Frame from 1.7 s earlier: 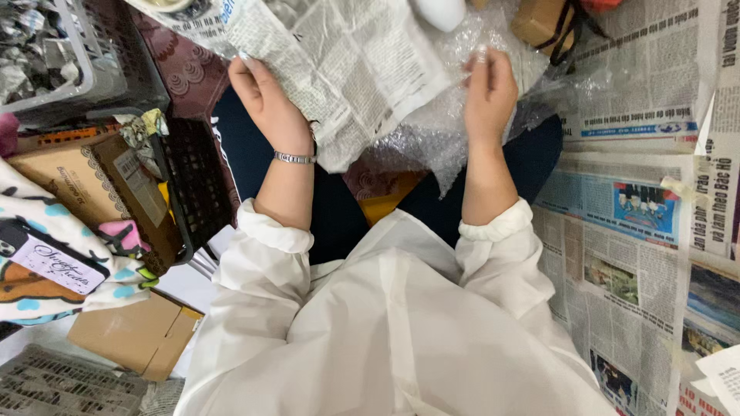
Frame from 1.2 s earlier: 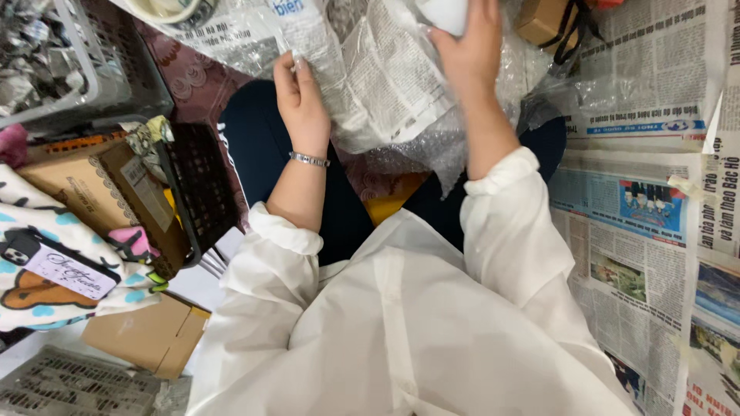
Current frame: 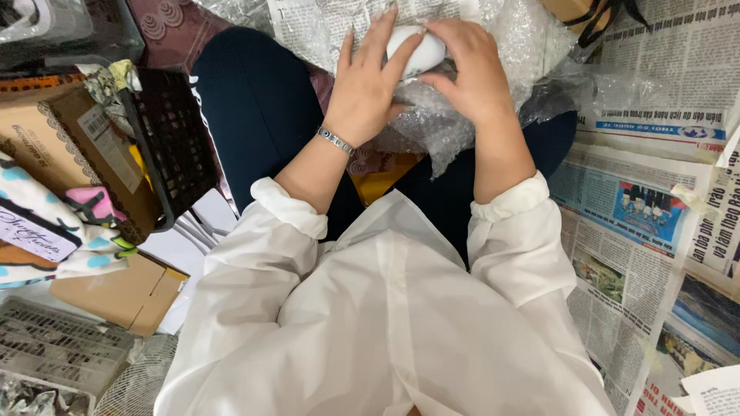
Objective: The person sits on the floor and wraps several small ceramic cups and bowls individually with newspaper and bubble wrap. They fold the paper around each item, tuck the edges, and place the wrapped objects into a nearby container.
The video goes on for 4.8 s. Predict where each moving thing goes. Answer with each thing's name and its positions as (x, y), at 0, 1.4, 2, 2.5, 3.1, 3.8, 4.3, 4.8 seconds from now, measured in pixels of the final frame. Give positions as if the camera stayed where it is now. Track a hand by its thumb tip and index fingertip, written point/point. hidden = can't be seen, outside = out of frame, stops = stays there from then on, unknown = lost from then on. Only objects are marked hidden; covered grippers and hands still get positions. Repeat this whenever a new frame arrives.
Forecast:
newspaper sheet with blue lettering: (358, 29) (372, 26) (386, 25) (399, 39) (401, 51) (414, 46) (406, 47) (420, 52)
plain white ceramic cup: (416, 51) (418, 59) (412, 45) (403, 43) hidden hidden hidden hidden
left hand: (401, 110)/(416, 38) (408, 90)/(409, 33) (404, 70)/(401, 24) (405, 58)/(391, 30) (398, 66)/(396, 52) (401, 100)/(410, 51) (408, 74)/(409, 34) (409, 91)/(411, 56)
right hand: (419, 82)/(425, 27) (445, 67)/(454, 60) (437, 65)/(453, 23) (426, 82)/(427, 39) (419, 98)/(424, 51) (419, 84)/(425, 41) (415, 96)/(423, 44) (417, 103)/(423, 47)

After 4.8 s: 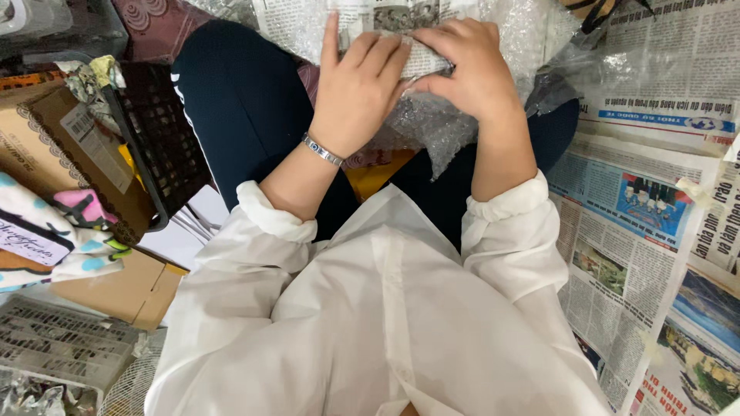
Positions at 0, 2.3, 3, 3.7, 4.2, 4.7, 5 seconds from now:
newspaper sheet with blue lettering: (414, 40) outside (389, 33) (404, 52) (395, 46) (395, 54) (397, 55)
left hand: (403, 83)/(404, 46) (365, 35)/outside (410, 97)/(386, 26) (422, 100)/(407, 32) (419, 86)/(395, 26) (410, 86)/(378, 48) (410, 89)/(382, 46)
right hand: (413, 94)/(418, 35) outside (458, 65)/(418, 28) (421, 67)/(417, 52) (402, 78)/(416, 50) (394, 76)/(417, 65) (396, 80)/(432, 43)

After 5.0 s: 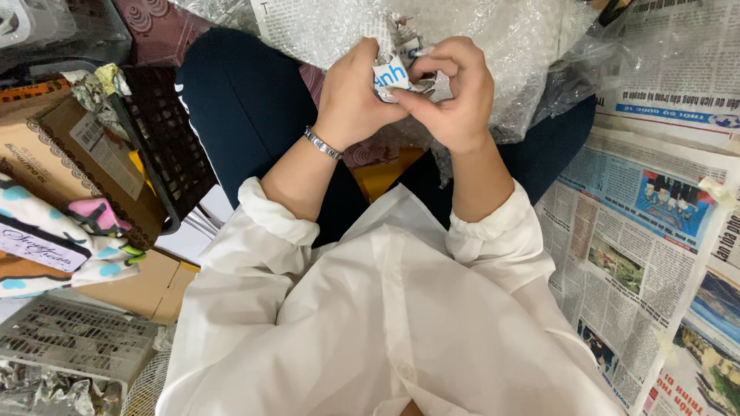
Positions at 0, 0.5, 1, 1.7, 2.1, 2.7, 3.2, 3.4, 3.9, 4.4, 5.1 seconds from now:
newspaper sheet with blue lettering: (395, 64) (408, 70) (401, 69) (400, 73) (402, 82) (407, 73) (398, 85) (412, 80) (377, 59) (406, 45) (409, 53)
left hand: (410, 97)/(379, 54) (414, 99)/(407, 40) (411, 91)/(396, 19) (410, 101)/(404, 34) (409, 108)/(409, 42) (415, 99)/(410, 33) (410, 102)/(399, 41) (419, 113)/(409, 51) (415, 105)/(396, 50) (413, 74)/(395, 16) (410, 95)/(407, 33)
right hand: (394, 91)/(431, 53) (398, 90)/(424, 73) (392, 80)/(418, 64) (376, 96)/(409, 96) (382, 92)/(406, 99) (401, 89)/(426, 55) (401, 73)/(399, 22) (445, 53)/(440, 13) (444, 96)/(440, 58) (421, 66)/(436, 15) (413, 56)/(407, 34)

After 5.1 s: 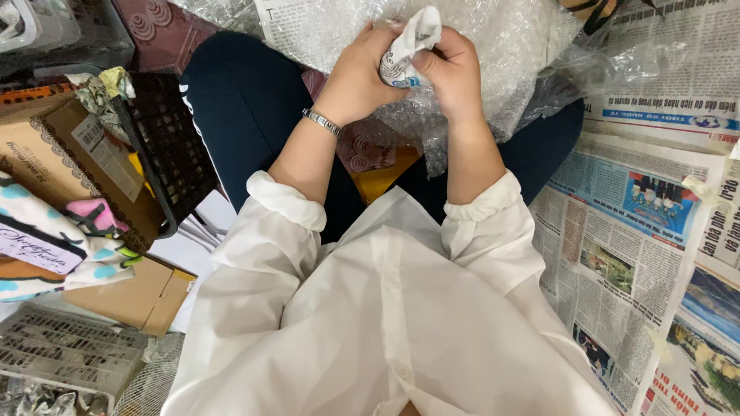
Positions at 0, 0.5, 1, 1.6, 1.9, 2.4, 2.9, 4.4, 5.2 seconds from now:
newspaper sheet with blue lettering: (409, 51) (414, 43) (398, 49) (401, 56) (398, 56) (398, 45) (408, 44) (506, 32) (456, 24)
left hand: (410, 92)/(407, 31) (421, 74)/(399, 19) (405, 57)/(402, 35) (418, 74)/(398, 31) (410, 69)/(391, 23) (398, 58)/(369, 18) (413, 80)/(394, 8) (520, 85)/outside (474, 65)/outside
right hand: (413, 53)/(407, 33) (443, 54)/(451, 23) (368, 72)/(366, 35) (375, 58)/(375, 36) (377, 78)/(374, 38) (380, 46)/(385, 20) (416, 7)/(420, 5) outside outside

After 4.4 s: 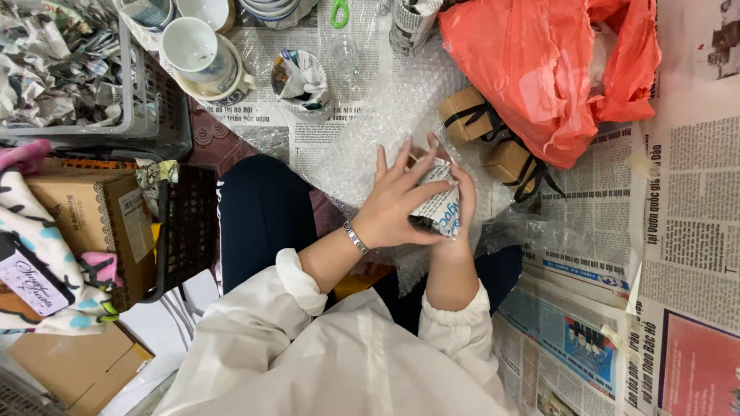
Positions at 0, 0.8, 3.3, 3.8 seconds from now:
newspaper sheet with blue lettering: (437, 202) (411, 189) hidden (434, 2)
left hand: (439, 239)/(448, 187) (411, 218)/(401, 165) unknown
right hand: (453, 166)/(427, 135) (424, 158)/(399, 150) (412, 142)/(418, 124) (394, 144)/(399, 130)

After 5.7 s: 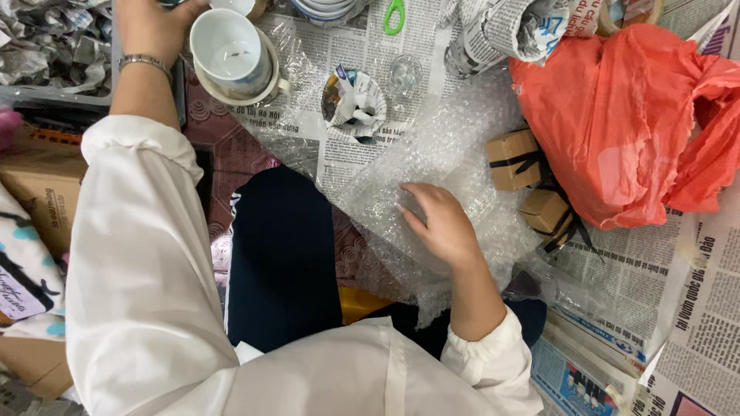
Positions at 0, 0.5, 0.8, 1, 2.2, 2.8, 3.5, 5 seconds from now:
white cup with blue stripes: (171, 3) (178, 98) (481, 195) (500, 187) (547, 169) stops
crumpled newspaper piece with red lettering: hidden (147, 128) (462, 203) (476, 179) (460, 171) (468, 177) (484, 209) (483, 171)
left hand: (194, 9)/outside (207, 106)/(134, 101) (438, 218)/(438, 184) (455, 214)/(461, 180) (415, 163)/(428, 164) (440, 192)/(437, 158) (445, 194)/(456, 175) (432, 187)/(429, 177)
right hand: (404, 211)/(404, 185) (418, 202)/(422, 175) (477, 200)/(475, 160) (477, 180)/(500, 158) (426, 209)/(458, 168) (462, 195)/(462, 183) (483, 195)/(487, 190) (456, 215)/(507, 178)

